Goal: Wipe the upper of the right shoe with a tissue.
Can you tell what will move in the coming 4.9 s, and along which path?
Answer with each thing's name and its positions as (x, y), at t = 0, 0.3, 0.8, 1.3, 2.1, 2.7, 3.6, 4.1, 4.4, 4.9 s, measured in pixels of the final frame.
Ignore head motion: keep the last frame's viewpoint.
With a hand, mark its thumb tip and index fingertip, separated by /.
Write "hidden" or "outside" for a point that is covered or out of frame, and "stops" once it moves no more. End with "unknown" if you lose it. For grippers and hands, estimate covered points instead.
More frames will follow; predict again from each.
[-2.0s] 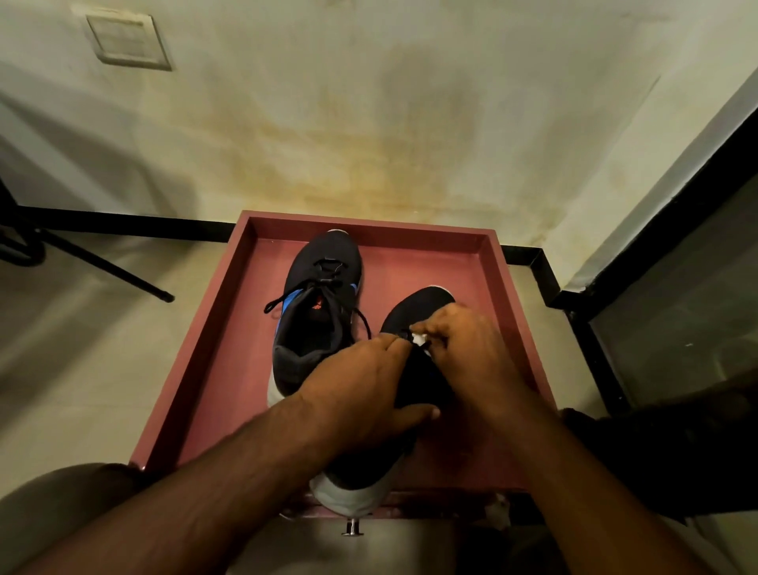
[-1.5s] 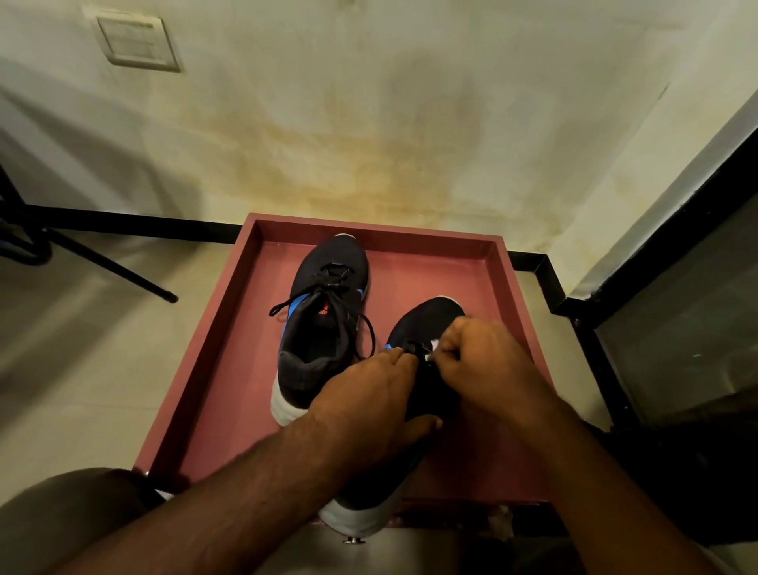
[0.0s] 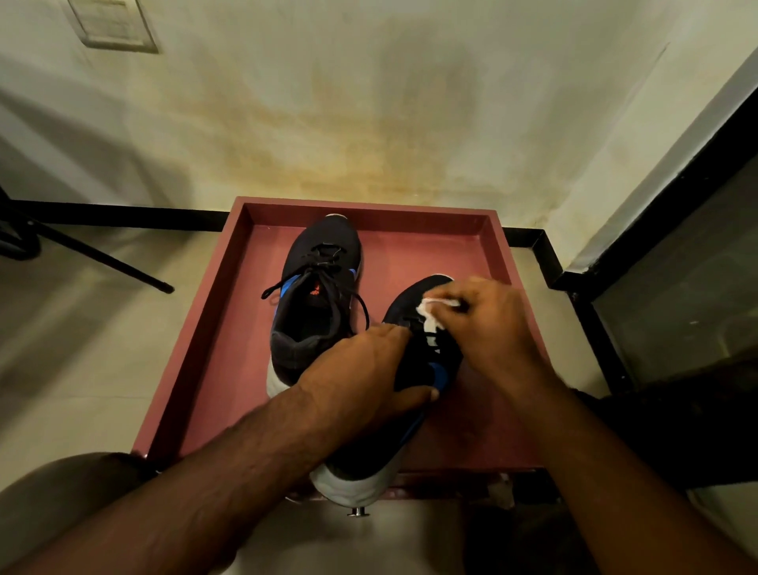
crumpled white tissue: (431, 315) (448, 323) (419, 320) (413, 335) (420, 327) (422, 331) (460, 324) (440, 333) (454, 322) (427, 362)
left hand: (436, 386)/(416, 330) (436, 391)/(416, 339) (435, 393)/(414, 343) (434, 392)/(415, 344) (433, 392)/(411, 340) (435, 391)/(411, 337) (437, 393)/(412, 334) (437, 393)/(415, 334) (414, 348)/(407, 340) (404, 342)/(402, 351)
right hand: (429, 305)/(422, 296) (445, 315)/(431, 320) (431, 339)/(412, 331) (441, 340)/(409, 337) (444, 322)/(429, 326) (438, 344)/(418, 334) (463, 333)/(462, 326) (447, 335)/(447, 325) (458, 299)/(455, 304) (436, 357)/(431, 353)

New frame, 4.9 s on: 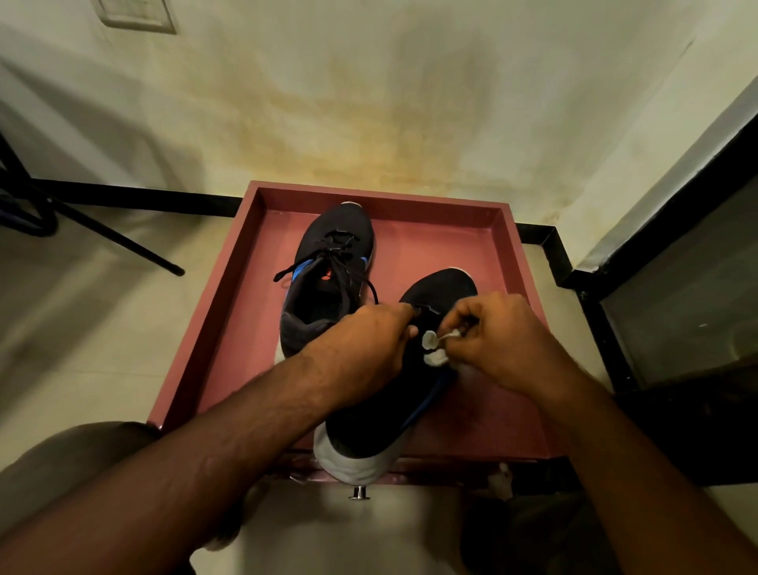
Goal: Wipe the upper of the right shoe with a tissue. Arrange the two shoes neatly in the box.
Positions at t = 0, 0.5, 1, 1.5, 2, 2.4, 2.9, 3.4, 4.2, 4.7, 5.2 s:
black sneaker with blue logo: (399, 379) (401, 378) (405, 380) (411, 379) (418, 359) (418, 334) (413, 332) (413, 332) (413, 332) (415, 283) (417, 288)
black sneaker with blue logo: (327, 288) (327, 288) (327, 288) (327, 288) (327, 288) (327, 288) (325, 297) (324, 298) (331, 295) (339, 291) (346, 288)
crumpled white tissue: (436, 347) (431, 355) (442, 297) (459, 292) (495, 432) (493, 407) (508, 405) (506, 401) (529, 404) stops
left hand: (414, 328)/(411, 337) (416, 332)/(415, 330) (423, 333)/(421, 330) (419, 326)/(418, 329) (401, 299)/(414, 288) (389, 268)/(407, 242) (379, 248)/(385, 225) (366, 244)/(370, 220) (342, 371)/(332, 327) (348, 349)/(339, 327) (355, 363)/(342, 272)
right hand: (444, 343)/(440, 340) (436, 342)/(431, 339) (439, 317)/(437, 331) (457, 323)/(445, 316) (479, 396)/(481, 420) (449, 316)/(483, 373) (511, 385)/(526, 384) (499, 382)/(512, 369) (385, 428)/(390, 371) (410, 358)/(422, 332) (404, 369)/(461, 273)

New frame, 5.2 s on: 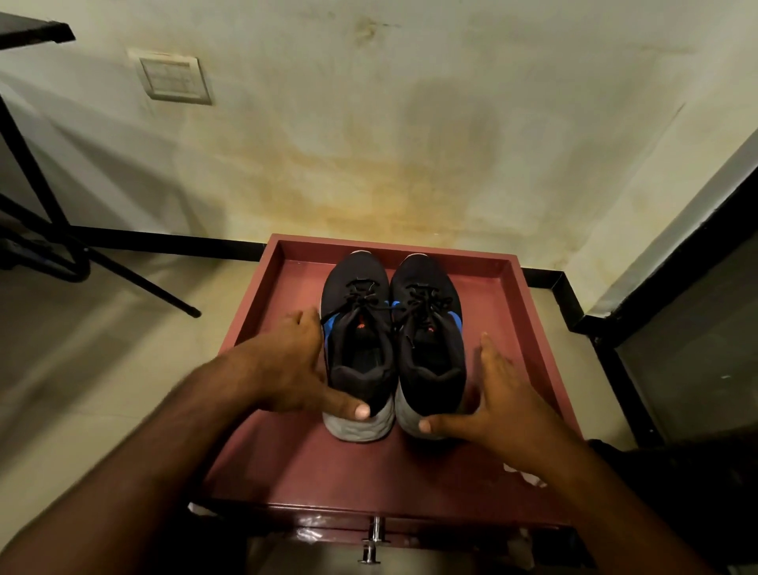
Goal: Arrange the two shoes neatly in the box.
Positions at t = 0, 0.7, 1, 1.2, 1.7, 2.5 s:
left hand: (368, 419)/(355, 325) (374, 415)/(356, 334) (379, 415)/(346, 325) (387, 421)/(338, 288) (387, 414)/(350, 304) (397, 376)/(359, 305)
right hand: (416, 426)/(470, 325) (415, 419)/(422, 341) (409, 417)/(437, 326) (396, 411)/(452, 301) (397, 408)/(450, 308) (402, 390)/(447, 313)

